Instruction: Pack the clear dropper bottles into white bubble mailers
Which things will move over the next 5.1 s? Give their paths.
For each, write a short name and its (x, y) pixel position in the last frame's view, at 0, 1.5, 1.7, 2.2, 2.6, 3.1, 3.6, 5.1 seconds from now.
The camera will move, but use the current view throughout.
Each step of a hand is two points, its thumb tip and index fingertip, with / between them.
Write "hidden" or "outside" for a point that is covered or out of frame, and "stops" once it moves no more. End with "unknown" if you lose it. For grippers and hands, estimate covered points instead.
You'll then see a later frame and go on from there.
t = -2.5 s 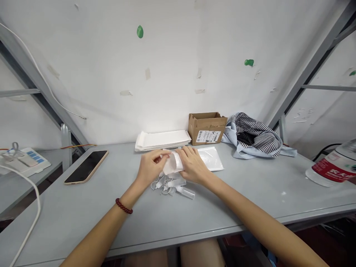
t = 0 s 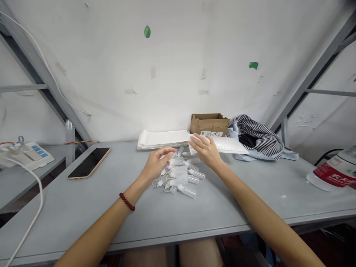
white bubble mailer: (219, 145) (208, 152) stops
white bubble mailer: (165, 138) (165, 138) (165, 138) (165, 138) (165, 138) (170, 143) (175, 154) (201, 151)
left hand: (176, 152)/(177, 152) (166, 149)/(168, 149) (163, 148)/(165, 148) (152, 144)/(154, 143) (152, 144)/(154, 143) (145, 137)/(155, 147) (160, 158)/(160, 155) (175, 168)/(176, 170)
right hand: (198, 146)/(187, 143) (193, 148)/(187, 147) (175, 144)/(173, 136) (177, 142)/(173, 144) (179, 144)/(178, 147) (190, 150)/(187, 150) (182, 165)/(180, 145) (200, 156)/(192, 142)

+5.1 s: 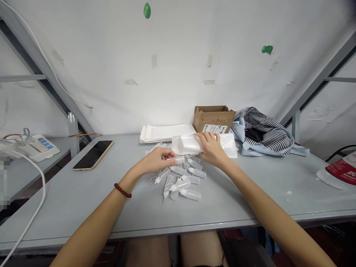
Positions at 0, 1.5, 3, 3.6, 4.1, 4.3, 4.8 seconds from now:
white bubble mailer: (204, 145) (199, 148) (199, 149) (199, 151) (202, 147) stops
clear dropper bottle: (176, 159) (167, 153) hidden hidden hidden hidden hidden
clear dropper bottle: (191, 194) (191, 194) (191, 194) (191, 194) (191, 194) (192, 196) (191, 168)
left hand: (177, 162)/(178, 164) (171, 147)/(167, 154) (175, 150)/(177, 148) (174, 153)/(178, 154) (184, 173)/(183, 168) (186, 205)/(191, 194) (185, 168)/(189, 167)
right hand: (203, 150)/(195, 136) (199, 152)/(193, 139) (195, 154)/(190, 141) (194, 155)/(188, 142) (198, 151)/(194, 139) stops

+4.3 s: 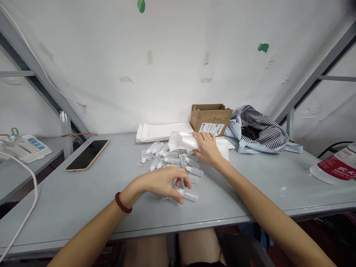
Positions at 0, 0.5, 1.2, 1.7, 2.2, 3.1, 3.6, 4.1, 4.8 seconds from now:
white bubble mailer: (199, 145) (198, 145) (194, 149) (192, 150) (193, 145) (191, 149) (195, 147) (198, 150) (204, 152)
clear dropper bottle: (189, 195) (188, 166) hidden hidden hidden hidden hidden hidden hidden
left hand: (183, 203)/(188, 192) (182, 167)/(186, 165) (171, 152)/(176, 148) (171, 154)/(178, 156) (164, 141)/(166, 138) (169, 144)/(169, 152) (170, 142)/(172, 147) (170, 150)/(178, 150) (171, 154)/(178, 158)
right hand: (196, 149)/(192, 136) (196, 149)/(192, 137) (190, 154)/(184, 142) (189, 154)/(182, 143) (193, 150)/(188, 138) (186, 156)/(179, 137) (188, 152)/(175, 146) (184, 155)/(178, 155) (183, 151)/(181, 152)

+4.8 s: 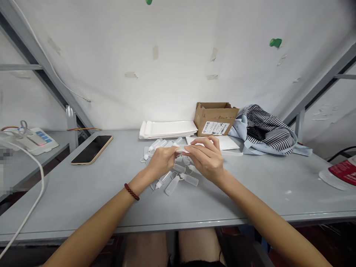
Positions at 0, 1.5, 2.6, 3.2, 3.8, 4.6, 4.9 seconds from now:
white bubble mailer: (208, 151) (214, 140) (226, 135) stops
white bubble mailer: (167, 129) (169, 127) (195, 137) (193, 140) (196, 150) (216, 141) (211, 142)
left hand: (174, 152)/(181, 156) (168, 133)/(168, 135) (160, 133)/(159, 124) (163, 146)/(165, 135) (177, 155)/(177, 157) (186, 175)/(186, 172) (185, 181)/(189, 179)
right hand: (187, 149)/(184, 150) (203, 142)/(202, 140) (205, 143)/(193, 131) (201, 146)/(188, 134) (191, 160)/(182, 136) (216, 142)/(206, 130) (211, 145)/(201, 133)

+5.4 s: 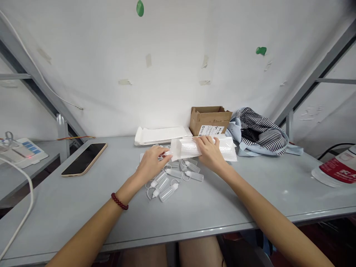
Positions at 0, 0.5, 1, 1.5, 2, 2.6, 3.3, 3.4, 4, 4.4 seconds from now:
white bubble mailer: (204, 148) (198, 153) (205, 145) (203, 145) (198, 150) (198, 151) (206, 145) (206, 144) (199, 149) (197, 151)
clear dropper bottle: (169, 192) (169, 192) (169, 192) (167, 168) (165, 144) hidden hidden hidden hidden hidden
clear dropper bottle: (161, 187) (161, 187) (161, 187) (161, 187) (161, 187) (161, 187) (161, 187) (160, 187) (161, 151) (167, 147)
left hand: (171, 155)/(171, 153) (171, 156)/(180, 158) (182, 185)/(172, 185) (174, 177)/(172, 182) (157, 140)/(156, 143) (174, 156)/(179, 156) (169, 182)/(159, 186) (168, 188)/(158, 190) (164, 142)/(167, 152) (170, 148)/(167, 144)
right hand: (206, 152)/(194, 140) (196, 156)/(187, 141) (202, 146)/(202, 131) (200, 148)/(199, 133) (197, 153)/(192, 138) (196, 156)/(189, 140) (203, 147)/(202, 132) (203, 147)/(202, 132) (197, 153)/(193, 138) (194, 155)/(190, 140)

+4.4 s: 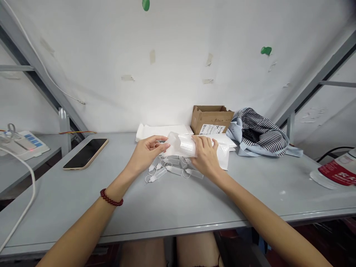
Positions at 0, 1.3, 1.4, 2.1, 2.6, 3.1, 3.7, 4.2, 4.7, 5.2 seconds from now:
white bubble mailer: (197, 149) (200, 149) (199, 150) (198, 152) (197, 151) (191, 156) (196, 160) (201, 159) (202, 161) (219, 155)
left hand: (171, 144)/(168, 141) (168, 147)/(168, 148) (169, 149)/(171, 152) (170, 156)/(169, 160) (171, 152)/(167, 156) (169, 148)/(165, 156) (173, 146)/(170, 156) (171, 156)/(180, 156) (172, 154)/(180, 152) (178, 147)/(177, 159)
right hand: (195, 153)/(191, 138) (193, 152)/(191, 138) (192, 153)/(190, 138) (190, 155)/(189, 139) (189, 155)/(188, 140) (184, 164)/(175, 145) (182, 160)/(174, 156) (185, 159)/(180, 159) (187, 161)/(179, 163) (190, 155)/(180, 144)

